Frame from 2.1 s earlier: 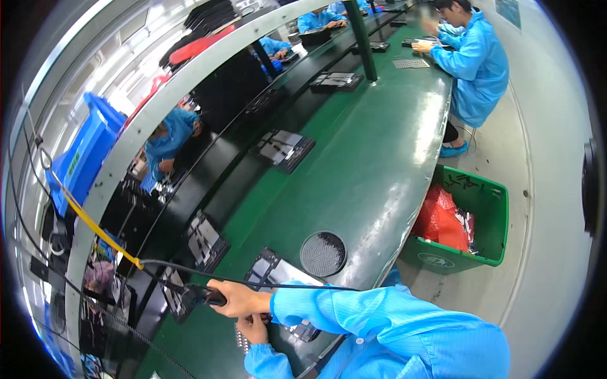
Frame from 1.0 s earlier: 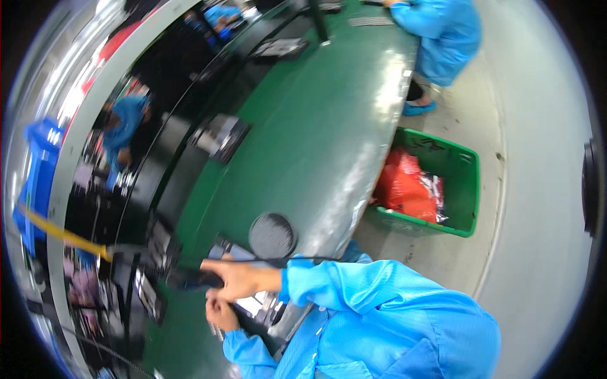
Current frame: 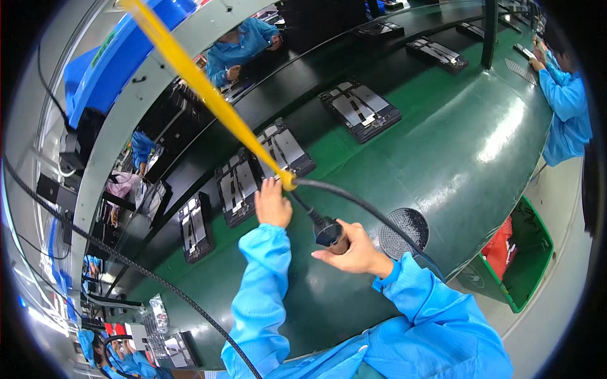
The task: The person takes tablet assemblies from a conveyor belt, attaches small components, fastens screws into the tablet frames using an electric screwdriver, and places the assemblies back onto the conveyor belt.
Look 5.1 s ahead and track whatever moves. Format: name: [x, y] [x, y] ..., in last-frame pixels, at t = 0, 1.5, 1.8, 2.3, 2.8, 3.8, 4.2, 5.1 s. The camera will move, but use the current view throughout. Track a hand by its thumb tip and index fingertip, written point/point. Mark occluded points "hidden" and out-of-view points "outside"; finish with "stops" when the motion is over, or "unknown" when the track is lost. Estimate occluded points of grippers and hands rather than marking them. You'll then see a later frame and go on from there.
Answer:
black electric screwdriver: [330, 235] [390, 197] [387, 201] [418, 172] [418, 170] [412, 166] [415, 168] [300, 211]
black and silver tablet assembly: [283, 153] [259, 187] stops
strip of small metal clips: [274, 296] [274, 296] [283, 288] stops
left hand: [281, 201]/[275, 183] [316, 299]/[303, 292] [279, 298]/[266, 297] [275, 290]/[271, 289] [337, 258]/[333, 261] [313, 266]/[308, 264] [308, 270]/[305, 268] [313, 250]/[312, 250]
right hand: [315, 255]/[319, 234] [354, 219]/[362, 198] [353, 224]/[359, 202] [380, 199]/[389, 178] [383, 191]/[392, 179] [379, 188]/[386, 177] [383, 185]/[390, 172] [280, 246]/[278, 229]

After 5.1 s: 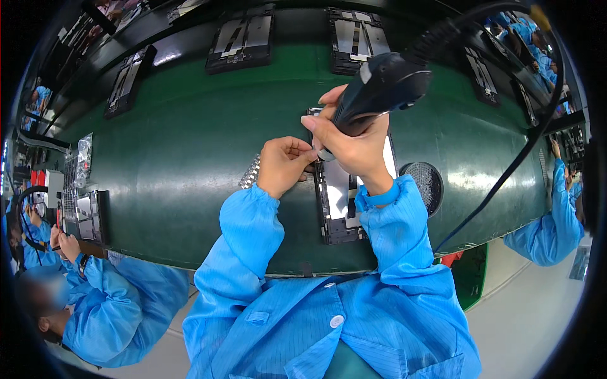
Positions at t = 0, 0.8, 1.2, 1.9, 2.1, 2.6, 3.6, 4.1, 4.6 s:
black electric screwdriver: [372, 97] [355, 115] [489, 146] [477, 141] [473, 139] [472, 140] [439, 108] [394, 89] [364, 82]
strip of small metal clips: [250, 173] [250, 173] [251, 182] [248, 184] [248, 183] [249, 183] [245, 161] [229, 158] [229, 158]
left hand: [315, 154]/[311, 153] [310, 154]/[310, 153] [254, 200]/[240, 184] [244, 198]/[233, 181] [241, 191]/[234, 178] [239, 187]/[234, 178] [252, 167]/[249, 161] [243, 165]/[240, 161] [243, 166]/[241, 163]
right hand: [309, 122]/[324, 99] [295, 135]/[308, 118] [439, 131]/[458, 121] [439, 131]/[449, 131] [434, 131]/[446, 129] [432, 132]/[445, 129] [368, 117]/[386, 100] [322, 110]/[336, 94] [302, 106]/[313, 93]

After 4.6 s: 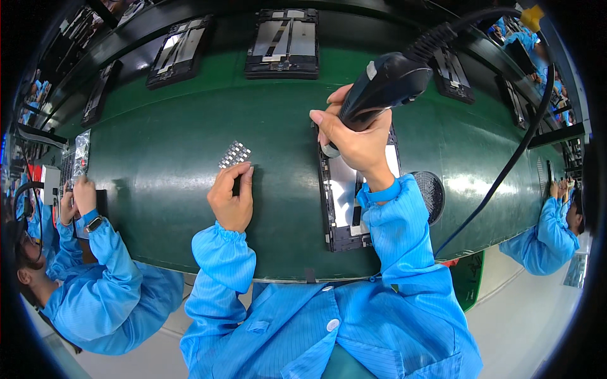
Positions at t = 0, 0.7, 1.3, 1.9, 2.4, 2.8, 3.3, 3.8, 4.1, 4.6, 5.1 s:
black electric screwdriver: [377, 95] [358, 110] [454, 127] [376, 142] [383, 147] [378, 145] [387, 153] [459, 163] [443, 159] [440, 161] [435, 161]
black and silver tablet assembly: [359, 183] [359, 183] [359, 178] [400, 57] stops
black and silver tablet assembly: [283, 45] [283, 45] [283, 45] [283, 45] [253, 28] [230, 26] [308, 97] [361, 141] [359, 164] [354, 181] [365, 177]
left hand: [248, 171]/[246, 167] [241, 175]/[246, 167] [354, 259]/[361, 237] [293, 88]/[303, 61] [215, 74]/[230, 50] [236, 41]/[236, 26] [234, 134]/[245, 111] [303, 185]/[321, 166] [315, 215]/[323, 191] [338, 246]/[341, 222] [341, 200]/[342, 179]
right hand: [315, 115]/[326, 103] [299, 135]/[313, 129] [392, 132]/[408, 106] [364, 168]/[370, 146] [374, 170]/[381, 146] [363, 169]/[371, 148] [369, 167]/[385, 153] [430, 161]/[439, 156] [427, 164]/[444, 148] [424, 164]/[433, 159] [417, 163]/[432, 153]

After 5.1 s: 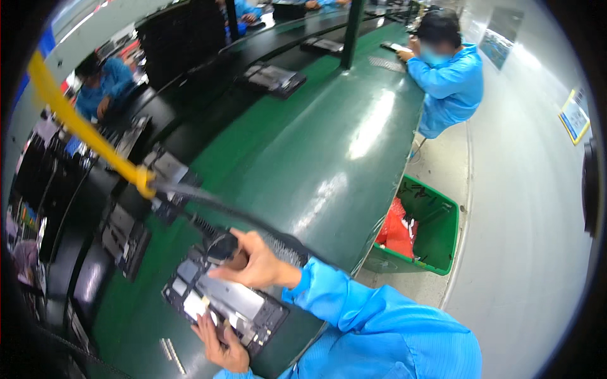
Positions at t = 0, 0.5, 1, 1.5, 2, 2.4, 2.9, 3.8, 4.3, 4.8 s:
black electric screwdriver: [226, 250] [291, 185] [276, 191] [271, 194] [275, 200] [195, 261] [171, 268] [159, 281] [157, 283] [159, 277]
left hand: [227, 329]/[212, 317] [217, 314]/[213, 307] [224, 312]/[222, 308] [206, 325]/[202, 325] [198, 315]/[197, 313] [198, 304]/[195, 304] [200, 303]/[199, 306] [209, 317]/[204, 312] [200, 315]/[195, 311] [201, 308]/[203, 308]
right hand: [214, 273]/[215, 251] [251, 220]/[257, 201] [242, 228]/[246, 207] [241, 230]/[247, 212] [241, 230]/[245, 207] [182, 302]/[171, 278] [166, 307]/[160, 289] [161, 323]/[147, 302] [159, 324]/[147, 303] [161, 315]/[151, 298]

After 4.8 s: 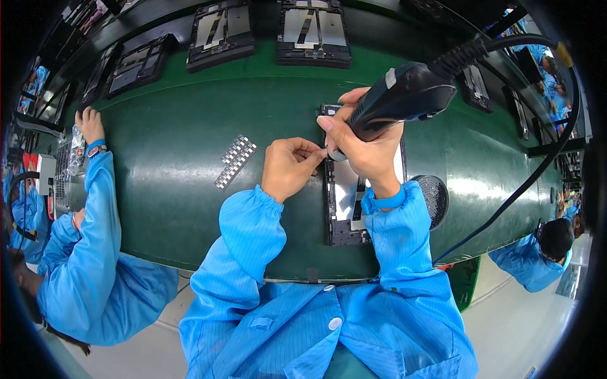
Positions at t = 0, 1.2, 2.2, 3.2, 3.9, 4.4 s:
black electric screwdriver: [394, 102] [501, 185] [486, 178] [491, 177] [501, 182] [405, 83]
strip of small metal clips: [235, 160] [240, 156] [266, 163] [270, 169] stops
left hand: [323, 154]/[319, 155] [236, 165]/[223, 157] [255, 164]/[254, 160] [119, 229]/[137, 187] [425, 160]/[471, 146] [320, 193]/[323, 185]
right hand: [324, 122]/[342, 99] [463, 168]/[481, 164] [450, 169]/[460, 164] [453, 171]/[468, 166] [462, 168]/[480, 161] [341, 103]/[355, 87]

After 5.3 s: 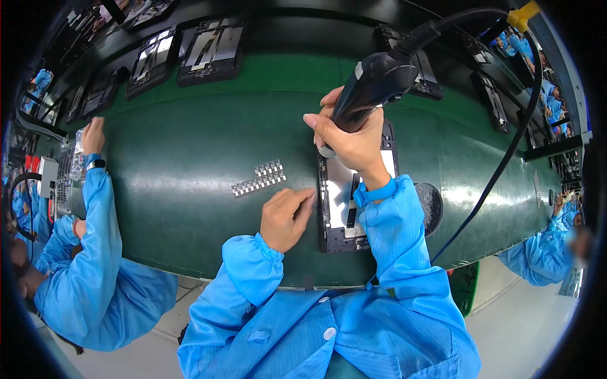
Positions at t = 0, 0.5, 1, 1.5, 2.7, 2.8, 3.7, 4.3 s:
black electric screwdriver: [368, 93] [360, 105] [395, 107] [417, 172] [455, 156] [476, 161] [497, 182] [487, 174]
black and silver tablet assembly: [358, 184] [358, 184] [354, 181] [298, 44] stops
black and silver tablet assembly: [212, 52] [212, 52] [212, 52] [212, 52] [333, 152] [355, 177] [381, 190] [381, 190]
left hand: [310, 200]/[311, 191] [297, 200]/[305, 193] [348, 252]/[352, 235] [241, 91]/[247, 72] [305, 183]/[316, 159] [336, 220]/[351, 200] [361, 195]/[363, 169] [350, 184]/[344, 176]
right hand: [309, 121]/[322, 105] [299, 134]/[313, 127] [324, 127]/[341, 110] [372, 177]/[390, 160] [426, 160]/[436, 140] [443, 161]/[455, 143] [468, 175]/[477, 169] [458, 169]/[468, 163]

